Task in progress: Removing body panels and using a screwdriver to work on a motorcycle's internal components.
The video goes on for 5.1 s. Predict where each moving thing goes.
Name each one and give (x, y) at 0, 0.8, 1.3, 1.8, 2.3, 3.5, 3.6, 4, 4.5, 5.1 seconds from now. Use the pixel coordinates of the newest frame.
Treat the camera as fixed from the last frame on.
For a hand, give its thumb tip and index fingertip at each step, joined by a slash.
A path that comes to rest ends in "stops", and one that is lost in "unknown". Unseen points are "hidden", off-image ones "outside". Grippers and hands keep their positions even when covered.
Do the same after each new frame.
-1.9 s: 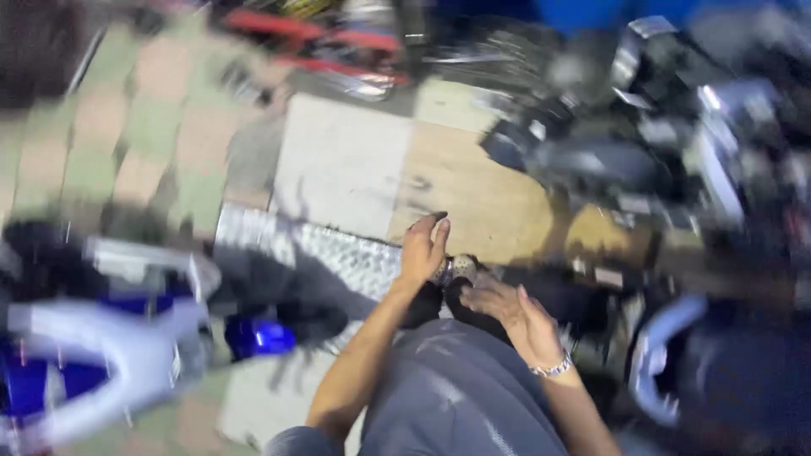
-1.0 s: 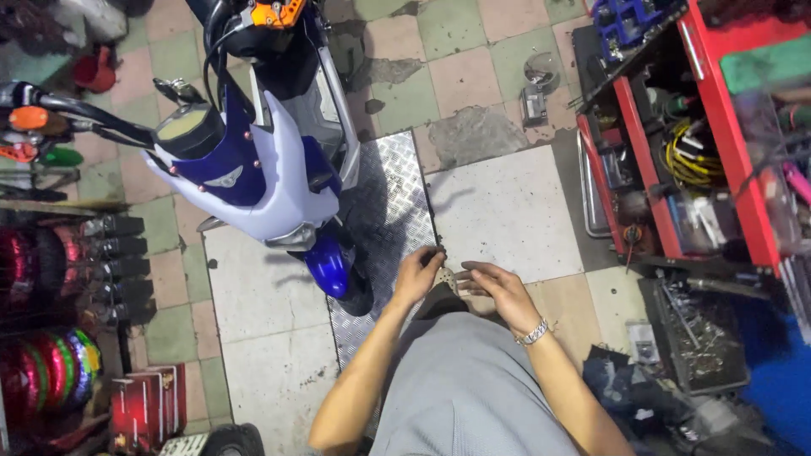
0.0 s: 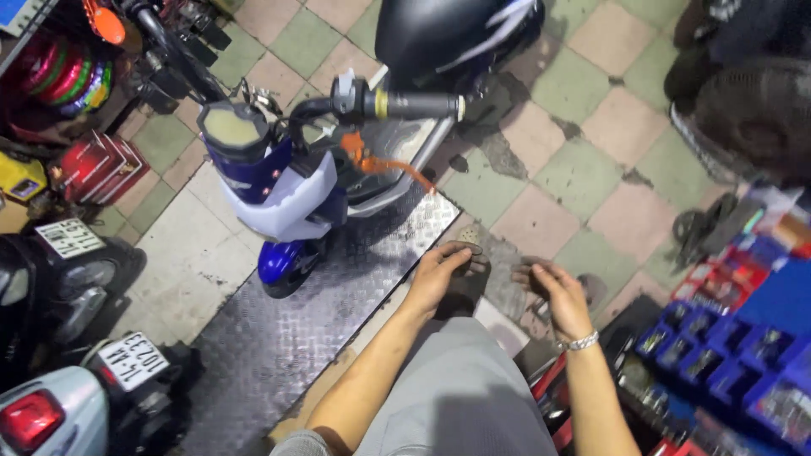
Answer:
black plastic floorboard panel: (387, 155) (387, 155) (387, 155) (387, 155) (359, 135) (461, 78) (472, 88) (501, 190) (455, 391) (370, 454)
left hand: (472, 249)/(480, 247) (451, 92)/(467, 104) (420, 123)/(406, 132) (381, 184)/(384, 196) (349, 167)/(340, 184) (531, 17)/(503, 35) (543, 35)/(518, 44) (576, 165)/(547, 172) (480, 453)/outside outside
right hand: (531, 264)/(526, 258) (522, 114)/(515, 119) (495, 53)/(490, 62) (458, 56)/(450, 66) (459, 44)/(457, 56) (478, 83)/(477, 90) (490, 93)/(506, 86) (505, 203)/(521, 195) (475, 367)/(475, 361) (376, 397)/(380, 382)

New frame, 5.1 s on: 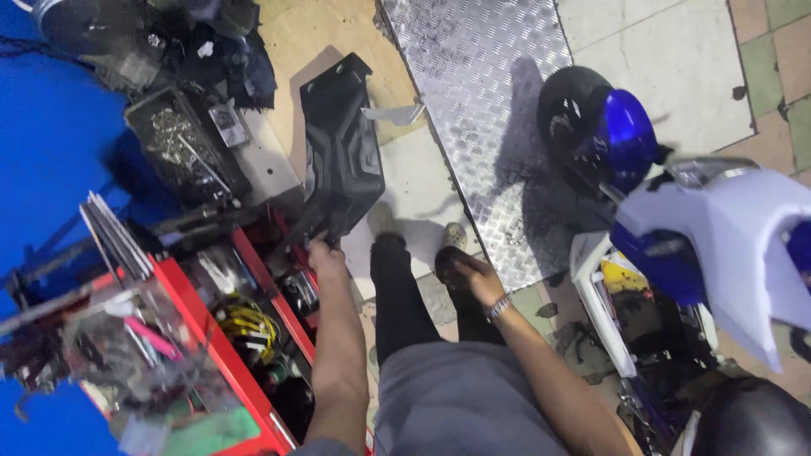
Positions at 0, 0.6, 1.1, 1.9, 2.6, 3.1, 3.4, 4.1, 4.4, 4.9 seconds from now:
black plastic floorboard panel: (340, 149) (334, 111) (332, 104) (321, 60) stops
left hand: (325, 223)/(318, 228) (307, 177)/(303, 182) (318, 159)/(312, 160) (306, 161)/(302, 161) (571, 270)/(584, 268) (543, 330)/(544, 329) (564, 445)/(564, 443) outside outside outside
right hand: (449, 264)/(453, 260) (394, 92)/(406, 66) (359, 161)/(377, 158) (388, 186)/(396, 189) (555, 344)/(556, 328) (557, 419)/(560, 420) outside outside outside outside

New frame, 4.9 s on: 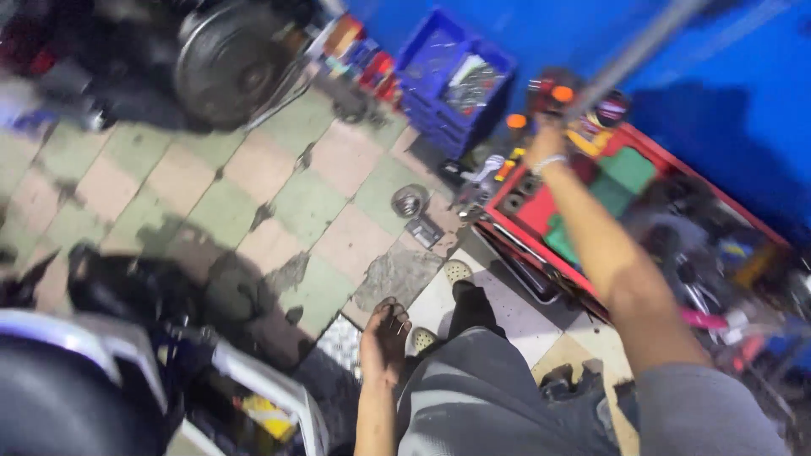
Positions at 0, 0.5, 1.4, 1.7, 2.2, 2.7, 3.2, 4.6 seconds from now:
blue-handled screwdriver: hidden hidden (66, 415) outside outside outside outside outside
left hand: (389, 311)/(391, 303) (347, 293)/(348, 286) outside outside outside outside outside outside

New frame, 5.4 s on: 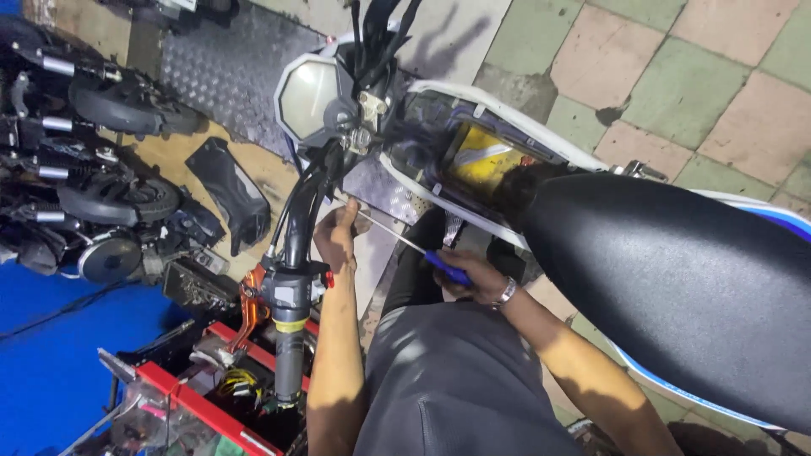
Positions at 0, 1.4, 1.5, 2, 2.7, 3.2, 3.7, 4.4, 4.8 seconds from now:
blue-handled screwdriver: (416, 248) (400, 231) (399, 230) (404, 229) (401, 245) (404, 245) (427, 250) (509, 294) (493, 288)
left hand: (354, 202)/(354, 211) (362, 199)/(359, 206) (361, 197)/(361, 204) (364, 244)/(362, 245) (354, 234)/(357, 226) (345, 201)/(349, 188) (345, 195)/(349, 189) (466, 218)/(466, 222) (442, 261)/(443, 267)
right hand: (433, 257)/(436, 266) (412, 253)/(422, 248) (397, 240)/(405, 245) (389, 237)/(398, 230) (391, 247)/(397, 253) (395, 247)/(396, 242) (423, 253)/(427, 248) (504, 296)/(502, 299) (484, 297)/(487, 293)

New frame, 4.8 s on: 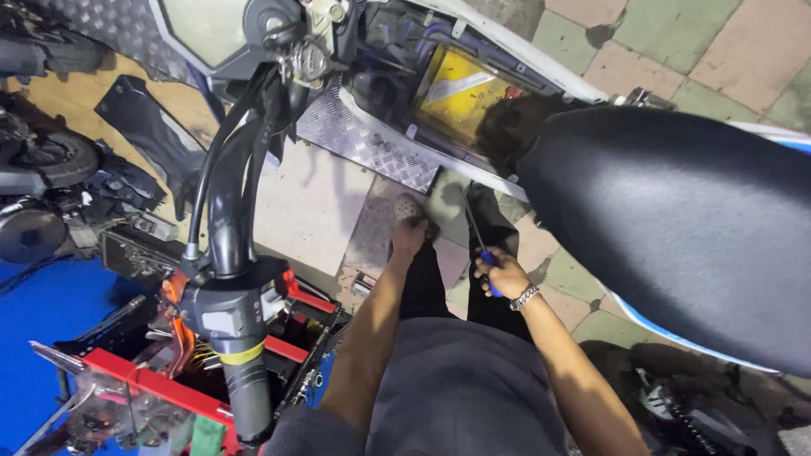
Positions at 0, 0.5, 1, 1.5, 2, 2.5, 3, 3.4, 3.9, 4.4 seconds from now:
blue-handled screwdriver: (483, 247) (445, 225) (448, 200) (441, 197) (411, 171) (405, 166) stops
handful of small metal screws: hidden hidden hidden hidden hidden hidden (398, 155) (410, 163) (422, 176) (449, 184)
left hand: (423, 218)/(425, 224) (391, 209)/(389, 210) (385, 151)/(370, 141) (377, 130)/(371, 120) (393, 138)/(386, 130) (388, 142)/(388, 132) (392, 140)/(390, 134) (380, 142)/(378, 133) (397, 143)/(398, 139) (449, 175)/(445, 169)
right hand: (476, 261)/(478, 255) (445, 237)/(452, 233) (445, 208)/(451, 204) (443, 205)/(441, 193) (413, 177)/(413, 169) (407, 150)/(411, 145) (403, 144)/(399, 145) (411, 151)/(409, 152) (425, 165)/(420, 166) (462, 180)/(452, 179)

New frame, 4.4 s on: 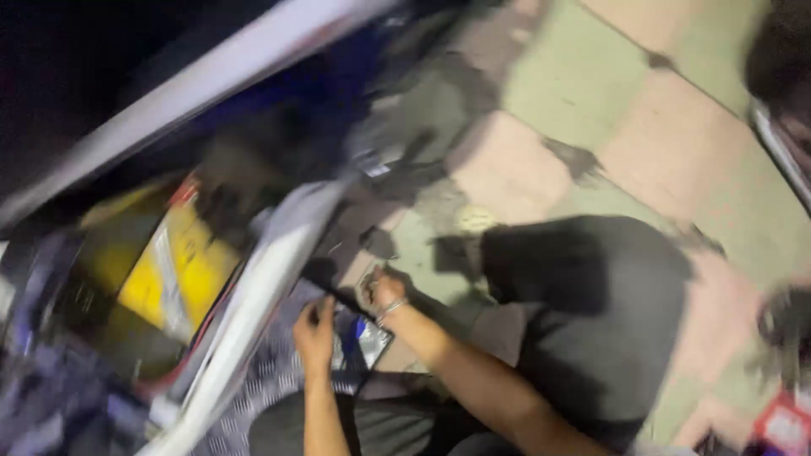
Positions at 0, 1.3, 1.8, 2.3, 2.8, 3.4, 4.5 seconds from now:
handful of small metal screws: (373, 289) (533, 163) hidden hidden hidden hidden hidden
left hand: (330, 299)/(324, 302) (455, 231)/(459, 230) unknown
right hand: (369, 266)/(366, 282) (549, 137)/(528, 156) unknown

